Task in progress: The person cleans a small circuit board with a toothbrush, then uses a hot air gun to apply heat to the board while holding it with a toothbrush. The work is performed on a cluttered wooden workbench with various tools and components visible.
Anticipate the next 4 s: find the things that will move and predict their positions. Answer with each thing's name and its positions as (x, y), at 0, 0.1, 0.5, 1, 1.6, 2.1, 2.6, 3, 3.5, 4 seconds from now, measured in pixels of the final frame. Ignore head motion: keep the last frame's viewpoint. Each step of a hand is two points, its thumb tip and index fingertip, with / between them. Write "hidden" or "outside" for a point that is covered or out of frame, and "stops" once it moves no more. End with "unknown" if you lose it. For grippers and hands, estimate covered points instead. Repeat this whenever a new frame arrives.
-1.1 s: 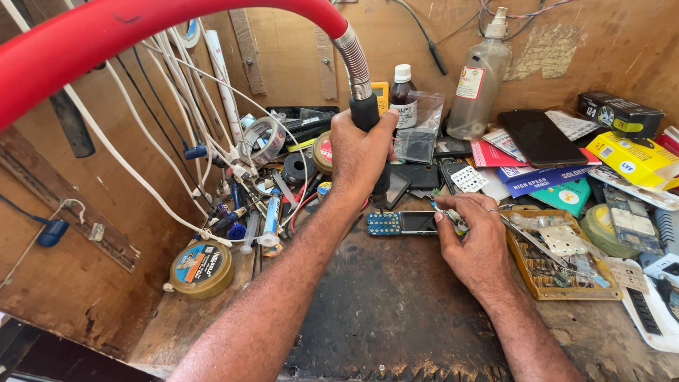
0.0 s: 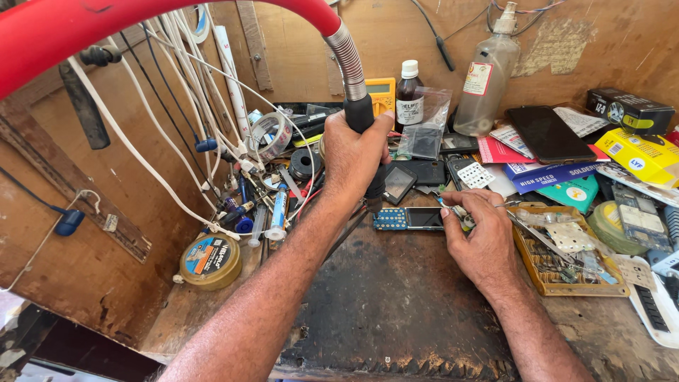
hot air gun with black handle and red hose: (363, 131) (363, 132) (365, 135) (371, 136) (381, 135) (389, 133) (391, 132) (389, 128) (389, 124) (386, 121)
left hand: (390, 114)/(385, 136) (391, 116)/(387, 139) (393, 119)/(389, 144) (402, 120)/(397, 145) (411, 120)/(406, 146) (419, 118)/(413, 150) (421, 117)/(415, 148) (418, 113)/(414, 141) (416, 111)/(413, 137) (413, 105)/(411, 131)

